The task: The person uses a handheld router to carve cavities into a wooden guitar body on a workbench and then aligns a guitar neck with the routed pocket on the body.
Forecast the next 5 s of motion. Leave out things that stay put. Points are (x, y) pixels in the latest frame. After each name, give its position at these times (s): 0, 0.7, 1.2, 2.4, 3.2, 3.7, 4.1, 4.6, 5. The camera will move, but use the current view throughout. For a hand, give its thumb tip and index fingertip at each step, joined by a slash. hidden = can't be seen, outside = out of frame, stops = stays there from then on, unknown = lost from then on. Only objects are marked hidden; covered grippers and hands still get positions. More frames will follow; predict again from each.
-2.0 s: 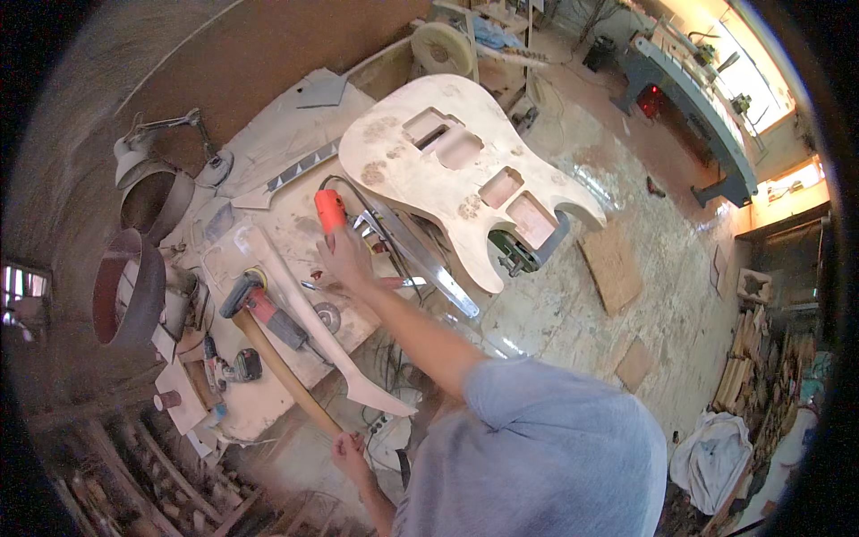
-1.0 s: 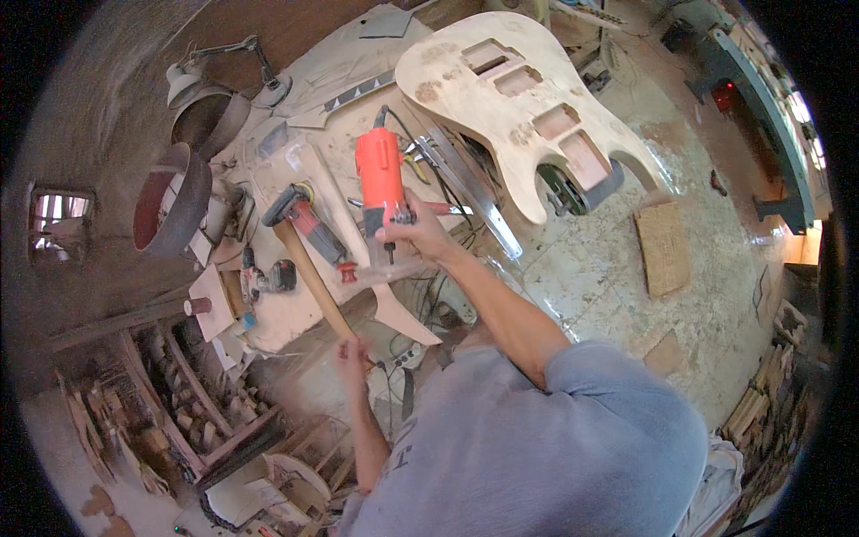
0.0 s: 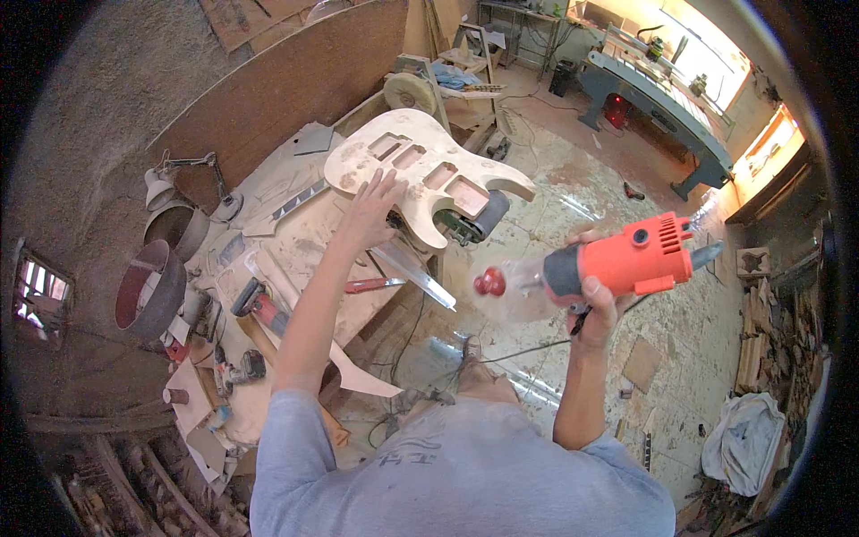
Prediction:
orange handheld router: (607, 267) (583, 138) (495, 124) (485, 116) (498, 127) (498, 129) stops
left hand: (390, 227)/(406, 181) (432, 232)/(427, 178) (433, 181)/(427, 151) (504, 95)/(484, 79) (449, 172)/(443, 159) (444, 173)/(442, 160) stops
right hand: (587, 280)/(606, 230) (554, 144)/(578, 123) (465, 134)/(494, 111) (454, 140)/(474, 114) (465, 137)/(479, 116) (463, 141)/(482, 116) stops

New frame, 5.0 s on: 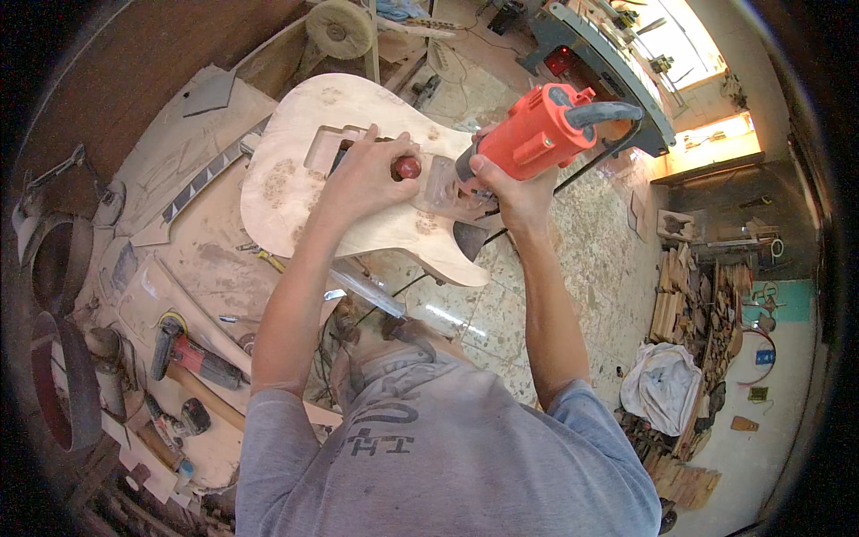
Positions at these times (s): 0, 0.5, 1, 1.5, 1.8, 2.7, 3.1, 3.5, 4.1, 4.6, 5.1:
left hand: (411, 184)/(412, 147) (408, 187)/(414, 157) (407, 195)/(414, 168) (410, 190)/(415, 166) (409, 188)/(415, 167) (413, 182)/(411, 169) (410, 182)/(409, 170) (408, 186)/(410, 173) (409, 187)/(408, 175) (412, 182)/(411, 173) (411, 178)/(411, 168)

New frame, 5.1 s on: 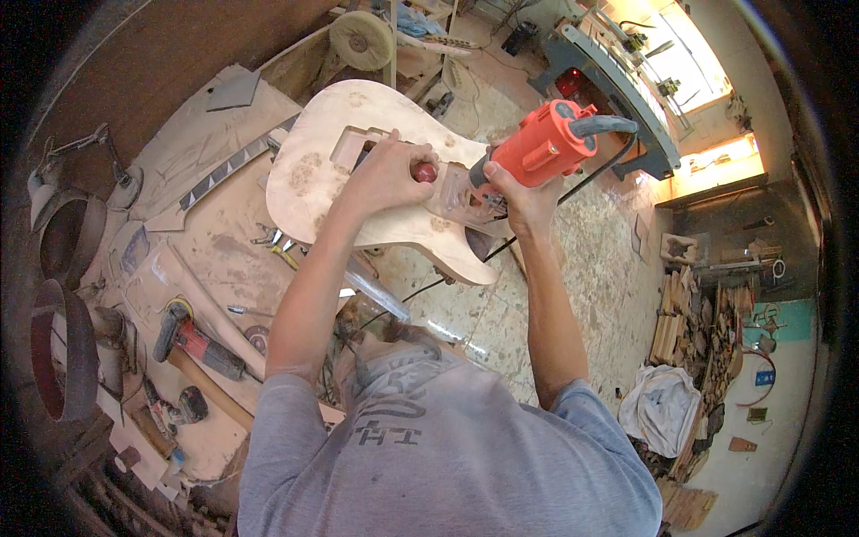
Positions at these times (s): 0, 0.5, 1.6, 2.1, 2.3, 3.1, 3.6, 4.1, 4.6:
orange handheld router: (529, 153) (528, 150) (529, 140) (529, 135) (529, 136) (528, 144) (530, 148) stops
left hand: (427, 180)/(428, 172) (427, 183)/(430, 167) (428, 170)/(429, 154) (428, 167)/(430, 148) (427, 168)/(428, 151) (425, 173)/(427, 161) (424, 176)/(428, 162) (424, 180)/(427, 166) (422, 178)/(426, 172)
right hand: (485, 166)/(523, 128) (484, 163)/(519, 125) (488, 151)/(518, 121) (487, 147)/(516, 115) (488, 147)/(514, 116) (484, 155)/(515, 122) (484, 160)/(517, 127) (484, 164)/(515, 130) (482, 169)/(518, 137)

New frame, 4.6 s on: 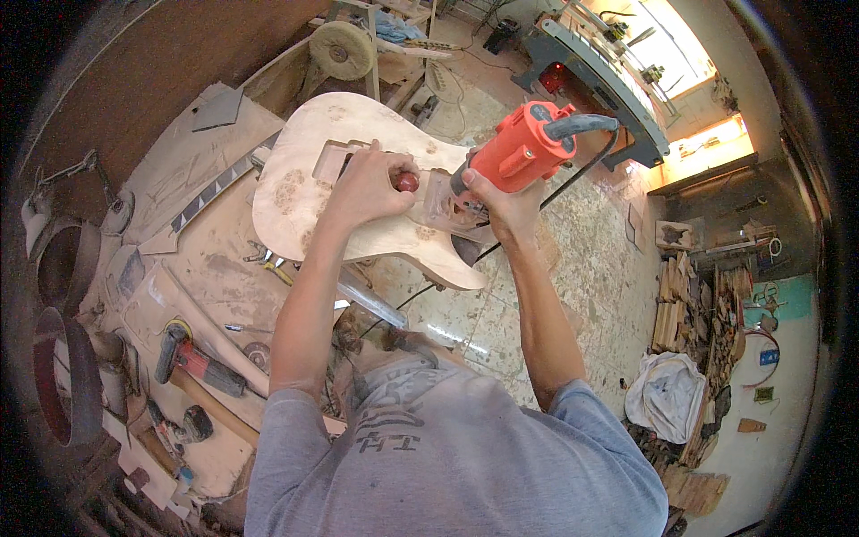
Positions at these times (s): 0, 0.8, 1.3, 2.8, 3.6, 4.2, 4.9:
orange handheld router: (510, 156) (512, 163) (510, 161) (510, 147) (510, 138) (508, 137) (509, 147)
left hand: (405, 187)/(409, 180) (405, 197)/(411, 180) (406, 191)/(408, 182) (406, 180)/(410, 175) (408, 175)/(413, 161) (409, 176)/(411, 162) (406, 181)/(408, 168)
right hand: (463, 174)/(498, 138) (464, 183)/(494, 143) (464, 179)/(493, 140) (463, 166)/(498, 120) (469, 151)/(497, 121) (466, 152)/(494, 120) (465, 159)/(490, 134)

